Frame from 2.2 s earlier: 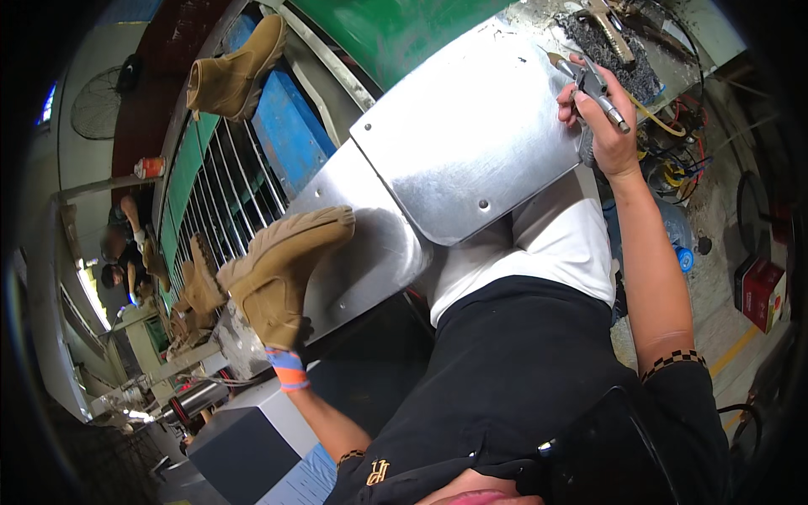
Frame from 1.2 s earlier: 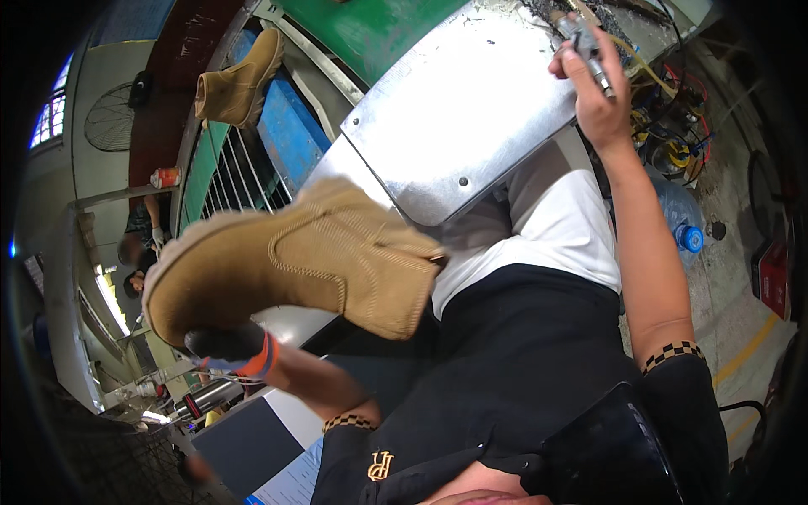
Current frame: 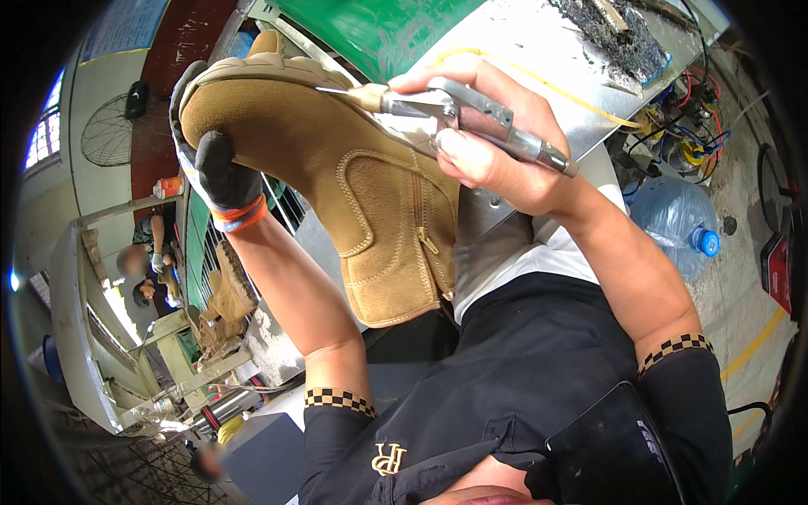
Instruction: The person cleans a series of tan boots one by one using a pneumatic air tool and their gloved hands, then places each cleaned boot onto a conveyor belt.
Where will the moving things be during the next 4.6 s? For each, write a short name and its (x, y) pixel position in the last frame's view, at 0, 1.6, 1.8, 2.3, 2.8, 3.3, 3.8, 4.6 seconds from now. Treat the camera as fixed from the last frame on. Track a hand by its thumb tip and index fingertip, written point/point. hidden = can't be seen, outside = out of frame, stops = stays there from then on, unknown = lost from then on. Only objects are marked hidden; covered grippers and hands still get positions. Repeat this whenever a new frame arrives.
metal pneumatic air tool: (461, 117) (473, 182) (460, 182) (453, 198) (474, 221) (531, 221) (579, 187) (545, 262)
tan suede boot: (341, 177) (325, 200) (320, 196) (345, 221) (364, 200) (378, 205) (400, 227) (406, 232)
left hand: (203, 138)/(197, 69) (253, 220)/(267, 187) (267, 255)/(271, 229) (338, 311)/(357, 295) (380, 290)/(423, 273) (426, 265)/(497, 257) (461, 208)/(555, 195) (509, 276)/(516, 220)
right hand: (445, 145)/(402, 86) (459, 194)/(442, 163) (444, 196)/(435, 166) (439, 209)/(430, 174) (463, 232)/(447, 198) (516, 233)/(496, 202) (556, 218)/(558, 216) (538, 268)/(535, 215)

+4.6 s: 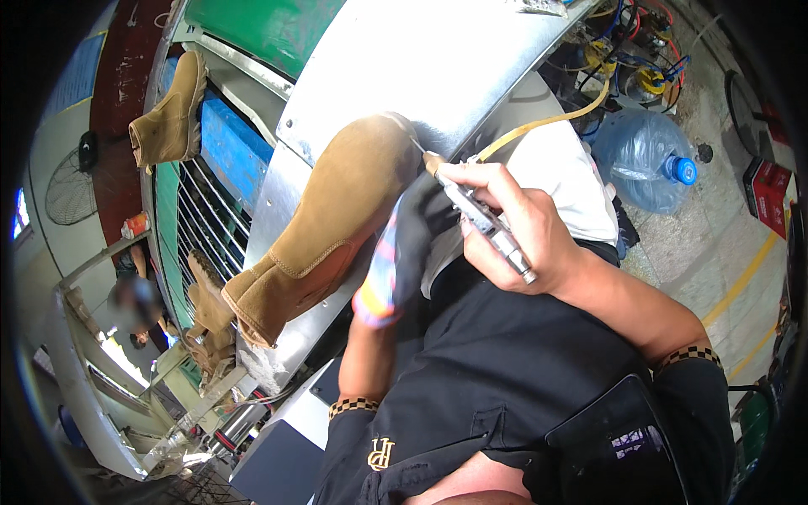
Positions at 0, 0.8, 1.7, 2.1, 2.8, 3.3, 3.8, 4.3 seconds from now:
metal pneumatic air tool: (480, 217) (435, 134) (463, 6) (472, 9) outside outside outside outside
tan suede boot: (331, 217) (333, 219) outside outside hidden hidden hidden hidden
tan suede boot: hidden hidden hidden hidden (223, 281) (223, 281) (216, 272) (243, 262)
left hand: (442, 241)/(445, 177) (283, 332)/(264, 274) outside outside (191, 293)/(184, 308) (210, 292)/(207, 305) (195, 292)/(192, 305) (300, 322)/(274, 309)
right hand: (476, 226)/(456, 167) (421, 152)/(403, 113) (449, 14)/outside (457, 16)/outside outside outside outside outside

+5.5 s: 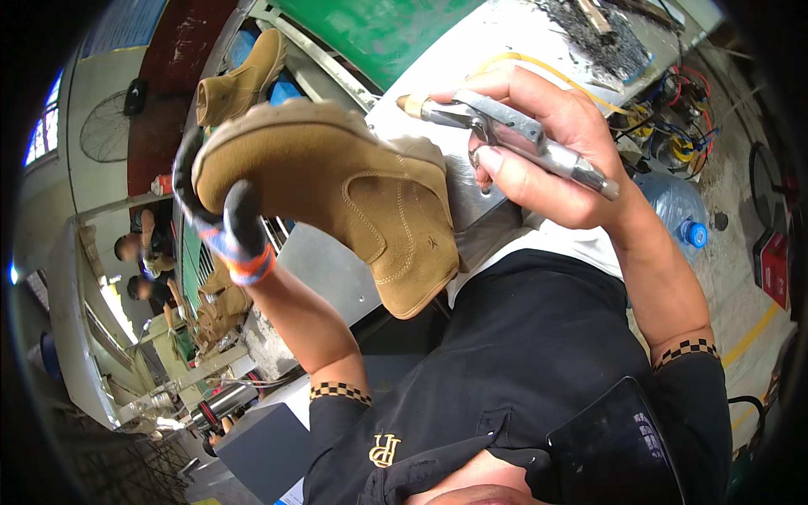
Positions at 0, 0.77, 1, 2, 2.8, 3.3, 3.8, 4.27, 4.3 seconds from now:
metal pneumatic air tool: (505, 133) (410, 106) (441, 145) (476, 180) (443, 177) (439, 187) (447, 197) (482, 195) (487, 195)
tan suede boot: (347, 189) (335, 173) (335, 172) (329, 197) (316, 198) (330, 213) (356, 198) (369, 186) (369, 185)
left hand: (230, 188)/(194, 137) (224, 131)/(215, 86) (220, 130)/(222, 88) (218, 161)/(262, 117) (271, 230)/(278, 208) (317, 284)/(339, 270) (367, 284)/(412, 271) (393, 265)/(449, 253) (396, 264)/(452, 252)
right hand: (503, 153)/(449, 96) (399, 128)/(362, 88) (432, 167)/(402, 126) (470, 195)/(443, 162) (434, 188)/(415, 157) (427, 197)/(418, 164) (437, 207)/(428, 171) (471, 205)/(452, 178) (477, 205)/(457, 179)

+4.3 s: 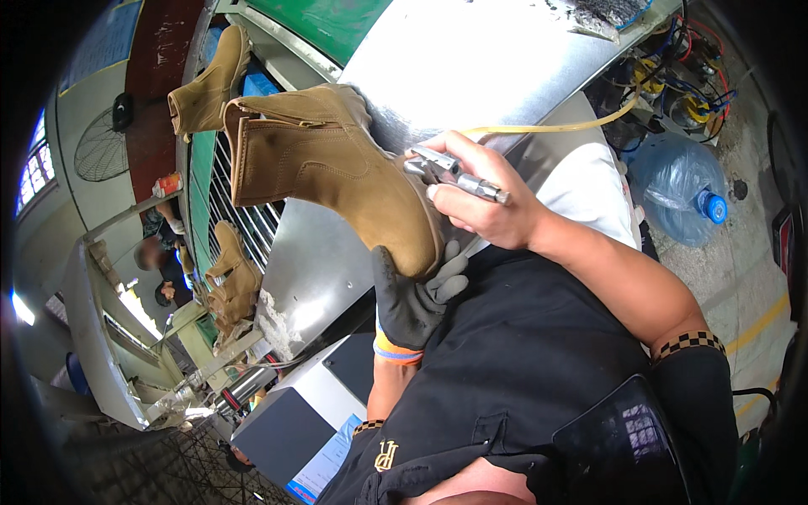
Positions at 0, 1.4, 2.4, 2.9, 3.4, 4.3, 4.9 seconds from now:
metal pneumatic air tool: (452, 174) (540, 189) outside (484, 1) (493, 4) outside outside
tan suede boot: (336, 170) (374, 76) (350, 93) (281, 11) outside hidden hidden
left hand: (369, 251)/(432, 232) (446, 85)/(538, 101) (269, 136)/(224, 123) outside outside (224, 246)/(217, 264) (250, 278)/(242, 278)
right hand: (438, 188)/(416, 158) (525, 206)/(533, 138) outside (474, 7)/outside (479, 10)/outside outside outside

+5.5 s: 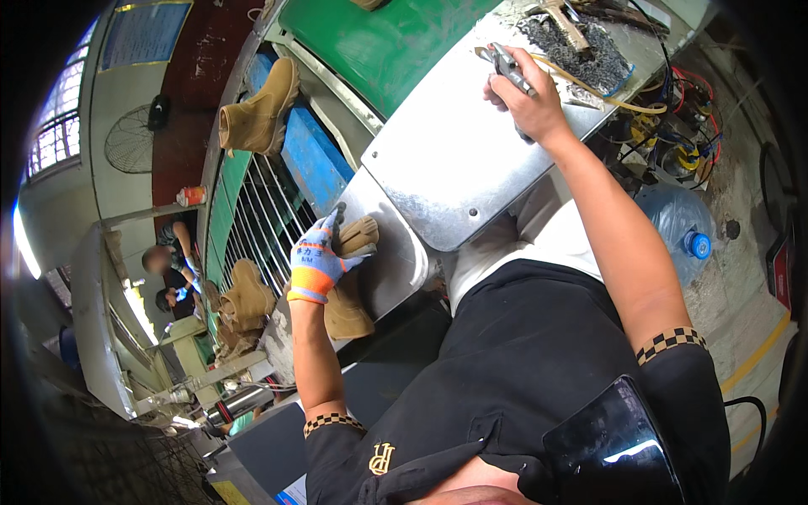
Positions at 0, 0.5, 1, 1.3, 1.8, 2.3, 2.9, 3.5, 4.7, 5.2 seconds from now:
metal pneumatic air tool: (508, 68) (605, 100) (458, 161) (307, 184) (408, 162) (447, 181) (448, 183) (429, 194) (502, 232) (529, 196)
tan suede boot: (346, 280) (313, 294) (342, 219) (338, 232) (342, 202) (340, 208) (340, 213) (344, 233) (376, 212) (391, 224)
left hand: (374, 256)/(342, 202) (297, 290)/(248, 272) (244, 220)/(219, 170) (254, 181)/(224, 139) (231, 168)/(232, 129) (231, 175)/(255, 139) (261, 222)/(293, 194) (324, 291)/(344, 279) (404, 256)/(471, 254) (427, 227)/(521, 222)
right hand: (499, 78)/(494, 57) (591, 106)/(585, 71) (443, 184)/(414, 143) (299, 206)/(255, 176) (392, 182)/(369, 145) (439, 196)/(422, 174) (434, 193)/(421, 173) (417, 203)/(410, 178) (492, 243)/(475, 217) (511, 211)/(499, 195)

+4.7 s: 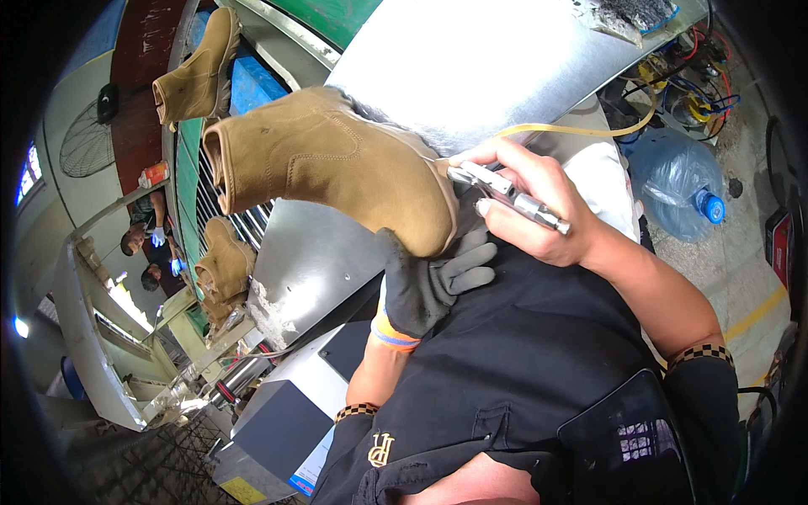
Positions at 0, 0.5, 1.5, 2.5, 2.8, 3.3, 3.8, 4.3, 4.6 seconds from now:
metal pneumatic air tool: (505, 193) (550, 150) (518, 131) (540, 3) (535, 7) outside outside outside outside
tan suede boot: (335, 170) (354, 187) (376, 196) (306, 23) outside hidden hidden hidden hidden
tan suede boot: hidden hidden hidden hidden hidden (215, 242) (231, 243) (229, 222) (237, 215)
left hand: (375, 227)/(461, 210) (400, 189)/(526, 176) (303, 335)/(246, 268) (201, 23)/outside outside (259, 135)/(245, 126) (210, 248)/(214, 252) (214, 223)/(216, 233) (260, 276)/(254, 273)
right hand: (491, 209)/(466, 172) (523, 171)/(503, 145) (497, 144)/(489, 141) (523, 5)/outside (518, 15)/outside (546, 0)/outside outside outside outside

